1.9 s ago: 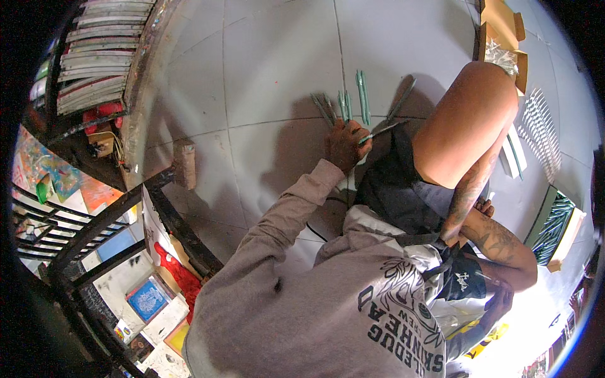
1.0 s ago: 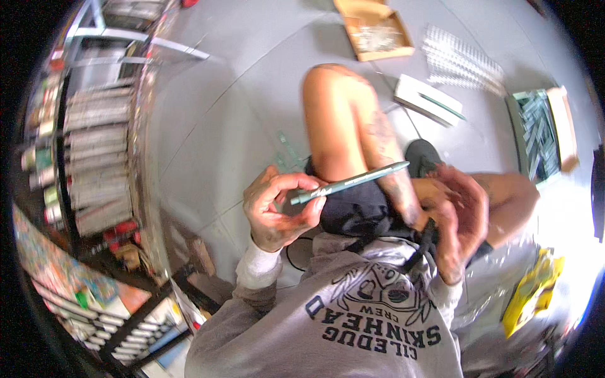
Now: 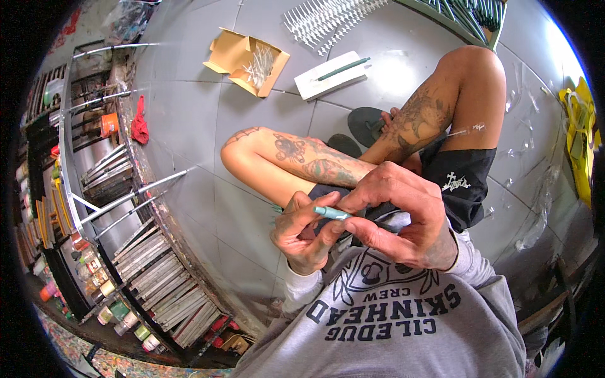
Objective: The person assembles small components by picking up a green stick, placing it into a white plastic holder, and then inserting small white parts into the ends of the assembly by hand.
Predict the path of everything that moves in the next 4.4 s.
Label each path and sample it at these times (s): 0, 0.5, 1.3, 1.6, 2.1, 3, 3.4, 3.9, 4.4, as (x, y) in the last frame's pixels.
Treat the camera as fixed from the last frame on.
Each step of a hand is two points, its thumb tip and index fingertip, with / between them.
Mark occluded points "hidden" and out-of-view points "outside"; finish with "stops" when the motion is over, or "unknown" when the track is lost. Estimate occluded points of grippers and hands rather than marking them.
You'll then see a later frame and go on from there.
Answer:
green pen: (342, 215) (345, 214) (349, 220) (356, 232) (362, 236) (360, 265) stops
clear plastic pen sleeve: hidden hidden hidden (358, 234) (363, 239) (361, 268) stops
left hand: (344, 221)/(328, 193) (352, 222)/(337, 192) (355, 229)/(344, 200) (350, 228)/(337, 196) (356, 230)/(346, 200) (347, 236)/(348, 224) stops
right hand: (355, 224)/(355, 204) (358, 219)/(359, 209) (360, 227)/(364, 215) (362, 222)/(363, 210) (371, 221)/(373, 213) (366, 244)/(368, 239) stops

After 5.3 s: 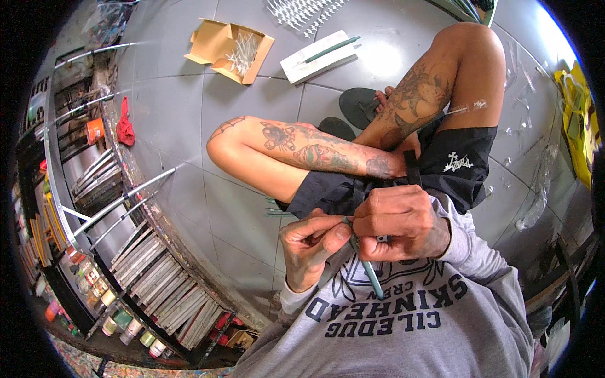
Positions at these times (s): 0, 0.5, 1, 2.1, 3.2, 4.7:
right hand: (365, 231)/(365, 234) (370, 234)/(369, 225) (364, 235)/(365, 231) (365, 238)/(369, 235) (369, 249)/(373, 248) (380, 265)/(386, 262)

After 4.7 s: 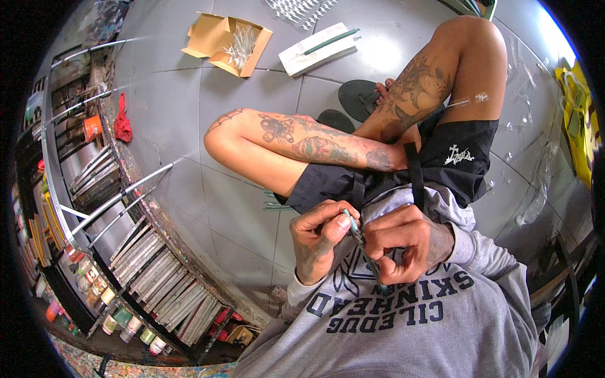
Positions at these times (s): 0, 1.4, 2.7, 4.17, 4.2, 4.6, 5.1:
green pen: (365, 249) (363, 248) (355, 249) (334, 219) (331, 218) (328, 214) (323, 212)
clear plastic pen sleeve: (368, 255) (367, 257) (365, 265) (350, 245) (349, 244) stops
left hand: (343, 217)/(353, 212) (338, 213)/(347, 208) (317, 209)/(330, 203) (290, 179)/(307, 163) (290, 179)/(307, 164) (287, 180)/(303, 164) (284, 177)/(299, 161)
right hand: (382, 259)/(388, 256) (391, 277)/(402, 274) (411, 303)/(421, 293) (402, 292)/(414, 286) (402, 293)/(414, 286) (404, 296)/(413, 290) (403, 301)/(412, 292)

